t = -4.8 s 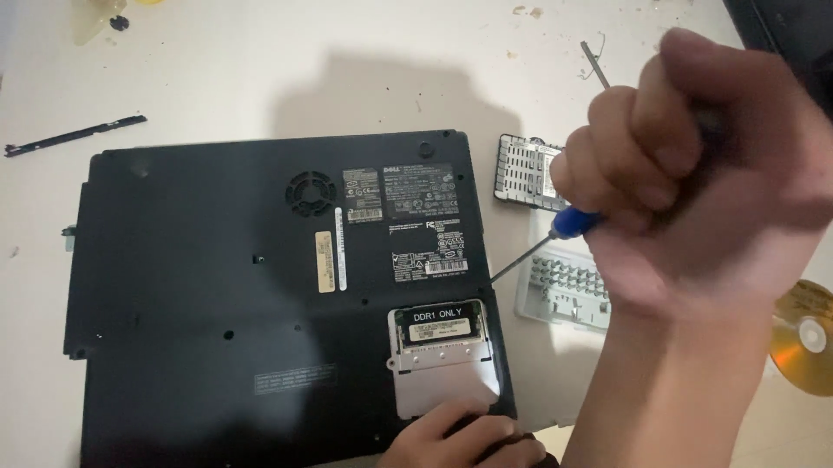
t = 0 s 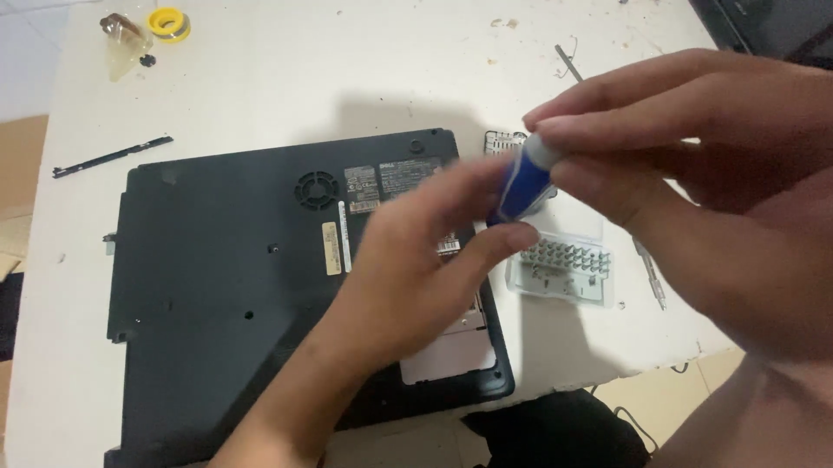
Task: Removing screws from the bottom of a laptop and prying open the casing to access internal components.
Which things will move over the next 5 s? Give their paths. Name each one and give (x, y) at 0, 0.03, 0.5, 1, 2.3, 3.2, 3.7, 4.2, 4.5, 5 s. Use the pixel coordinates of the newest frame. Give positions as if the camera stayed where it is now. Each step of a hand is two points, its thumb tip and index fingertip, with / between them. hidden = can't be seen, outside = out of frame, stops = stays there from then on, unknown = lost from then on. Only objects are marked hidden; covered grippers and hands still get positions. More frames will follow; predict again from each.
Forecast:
blue-handled screwdriver: (518, 192) (522, 196) (524, 209) (571, 219) (552, 226) (550, 218) (530, 213) (546, 223) (540, 220) (534, 214)
left hand: (526, 236)/(532, 160) (525, 237)/(534, 165) (525, 249)/(537, 153) (531, 248)/(568, 198) (559, 274)/(537, 220) (536, 254)/(538, 206) (534, 254)/(522, 212) (535, 261)/(528, 221) (500, 242)/(533, 201) (527, 253)/(543, 186)

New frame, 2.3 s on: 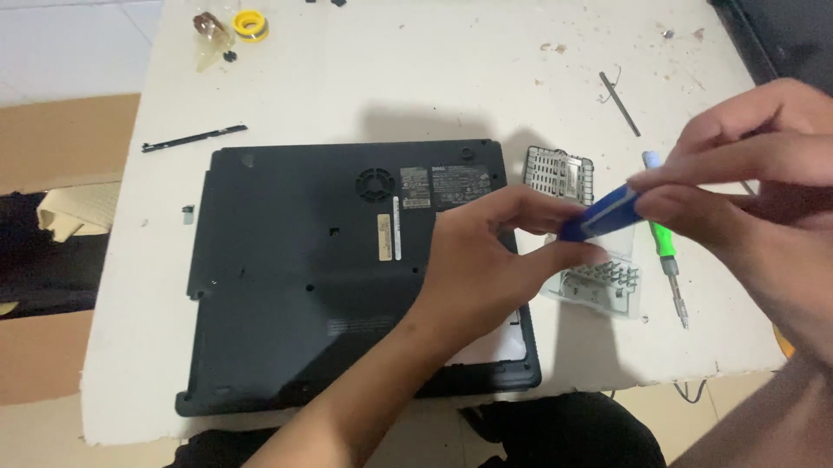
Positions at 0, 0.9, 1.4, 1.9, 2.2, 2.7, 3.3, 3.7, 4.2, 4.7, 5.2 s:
blue-handled screwdriver: (596, 218) (598, 209) (581, 204) (594, 213) (589, 210) (586, 204) (572, 190) (586, 193) (591, 191) (607, 187) (643, 175)
left hand: (599, 256)/(583, 213) (578, 243)/(583, 203) (576, 243)/(568, 208) (577, 248)/(574, 215) (549, 230)/(581, 197) (571, 240)/(592, 185) (554, 242)/(561, 204) (536, 254)/(564, 218) (549, 268)/(536, 233) (484, 296)/(509, 221) (517, 272)/(519, 259)
right hand: (640, 194)/(646, 171) (640, 194)/(630, 156) (634, 197)/(622, 166) (630, 188)/(628, 176) (647, 193)/(618, 168) (592, 190)/(649, 192) (587, 202)/(585, 145) (566, 206)/(565, 143) (545, 221)/(557, 167) (579, 206)/(586, 141) (606, 194)/(626, 115)

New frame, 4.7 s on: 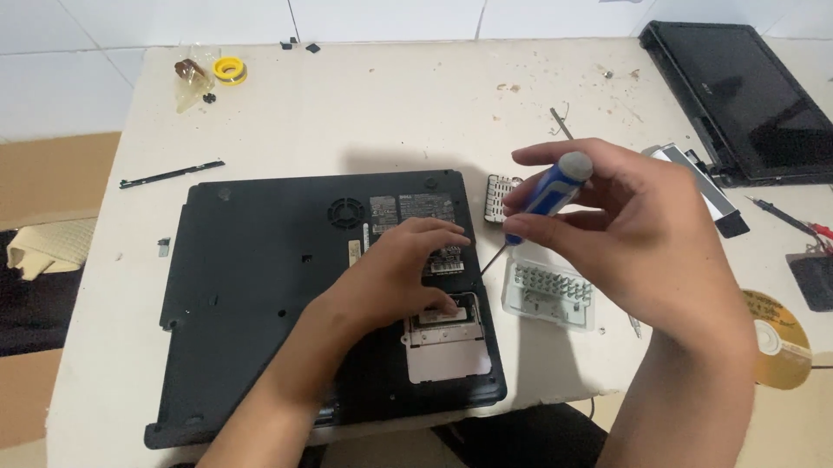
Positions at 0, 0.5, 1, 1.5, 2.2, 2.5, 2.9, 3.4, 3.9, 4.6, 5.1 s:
blue-handled screwdriver: (536, 208) (563, 198) (765, 175) (790, 178) outside (716, 392) (514, 359) (540, 371) (538, 393) (567, 404) (552, 401)
left hand: (449, 313)/(470, 242) (477, 289)/(479, 277) (517, 294)/(514, 288) (529, 334)/(531, 298) outside outside (210, 372)/(150, 353) (219, 392)/(170, 363) (187, 424)/(149, 367) (98, 405)/(117, 369) (143, 410)/(153, 391)
right hand: (514, 225)/(517, 170) (535, 214)/(545, 149) (810, 149)/outside outside outside (665, 367)/(687, 322) (472, 356)/(489, 355) (480, 368)/(500, 323) (479, 391)/(499, 339) (500, 403)/(518, 347) (494, 394)/(508, 358)

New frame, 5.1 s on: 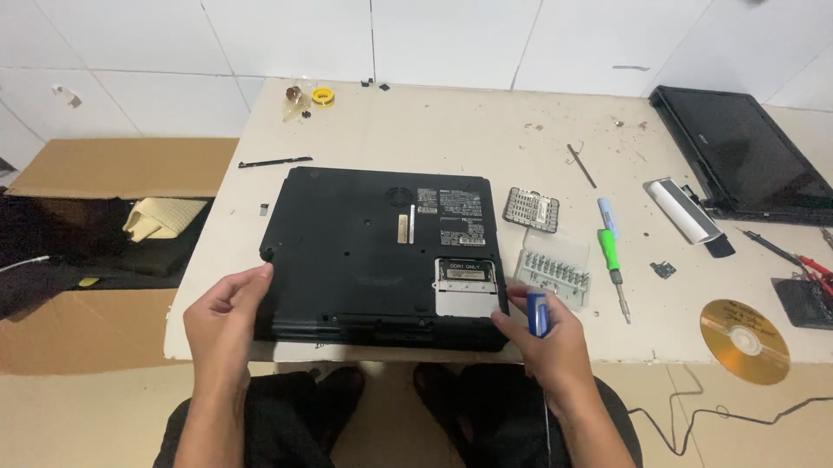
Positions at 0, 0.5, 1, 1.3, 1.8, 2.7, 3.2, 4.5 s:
blue-handled screwdriver: (538, 325) (529, 325) (532, 325) (530, 325) (533, 326) (516, 339) (544, 331) (519, 346)
black Dell laptop: (384, 254) (382, 254) (382, 253) (385, 252) (384, 252) (386, 256) (390, 255) (386, 234)
left hand: (268, 273)/(271, 270) (295, 292)/(254, 270) (325, 327)/(260, 277) (329, 338)/(261, 276) (329, 338)/(281, 277) (324, 342)/(265, 273) (318, 339)/(277, 279) (311, 309)/(249, 261)
right hand: (495, 314)/(508, 296) (485, 328)/(506, 304) (477, 342)/(510, 297) (477, 335)/(509, 294) (479, 335)/(511, 302) (468, 340)/(498, 306) (515, 310)/(523, 299) (508, 275)/(509, 293)

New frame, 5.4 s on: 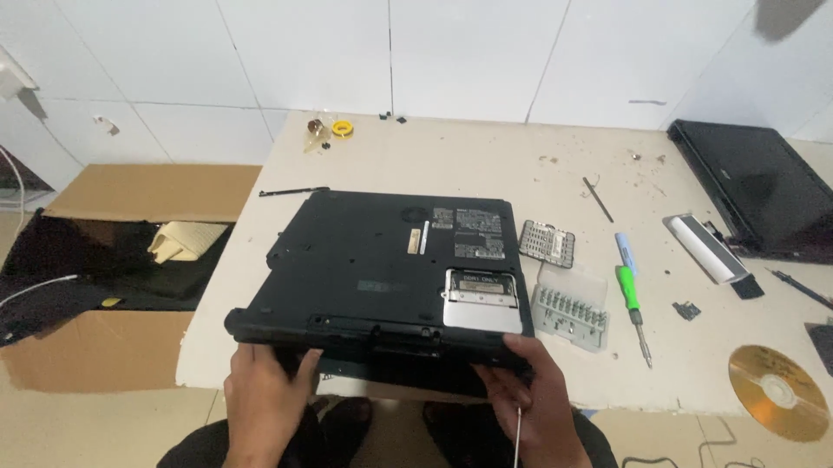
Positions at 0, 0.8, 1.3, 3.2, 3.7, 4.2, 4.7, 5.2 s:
blue-handled screwdriver: (521, 407) (529, 414) (555, 366) hidden hidden (515, 421) (514, 363) (453, 243)
black Dell laptop: (396, 273) (400, 282) (405, 286) (393, 302) (399, 324) (402, 346) (385, 351) (389, 301)
left hand: (316, 354)/(272, 331) (289, 352)/(268, 334) (281, 359)/(268, 326) (286, 295)/(234, 250) (332, 256)/(309, 208) (287, 294)/(248, 255) (269, 389)/(228, 326) (330, 442)/(283, 414)
right hand: (488, 393)/(503, 343) (516, 340)/(533, 376) (518, 351)/(535, 336) unknown

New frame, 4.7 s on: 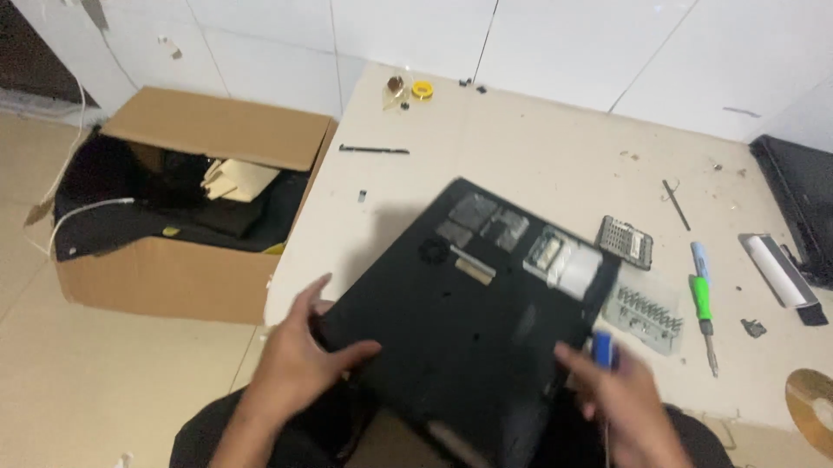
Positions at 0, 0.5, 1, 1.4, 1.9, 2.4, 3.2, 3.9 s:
blue-handled screwdriver: (603, 356) (554, 231) (503, 196) (658, 283) (540, 388) (557, 339) (563, 275) (605, 370)
black Dell laptop: (471, 325) (481, 278) (455, 266) (461, 263) (467, 272) (450, 275) (441, 272) (435, 274)
left hand: (374, 347)/(327, 279) (424, 403)/(373, 369) (461, 420)/(429, 392) (291, 303)/(278, 321) (327, 192)/(341, 196) (300, 264)/(309, 243) (301, 363)/(304, 321) (317, 369)/(296, 310)
right hand: (558, 349)/(585, 358) (514, 239)/(559, 250) (468, 211)/(516, 215) (612, 260)/(617, 269) (510, 361)/(519, 345) (524, 332)/(537, 362) (531, 275)/(572, 307) (566, 344)/(568, 338)

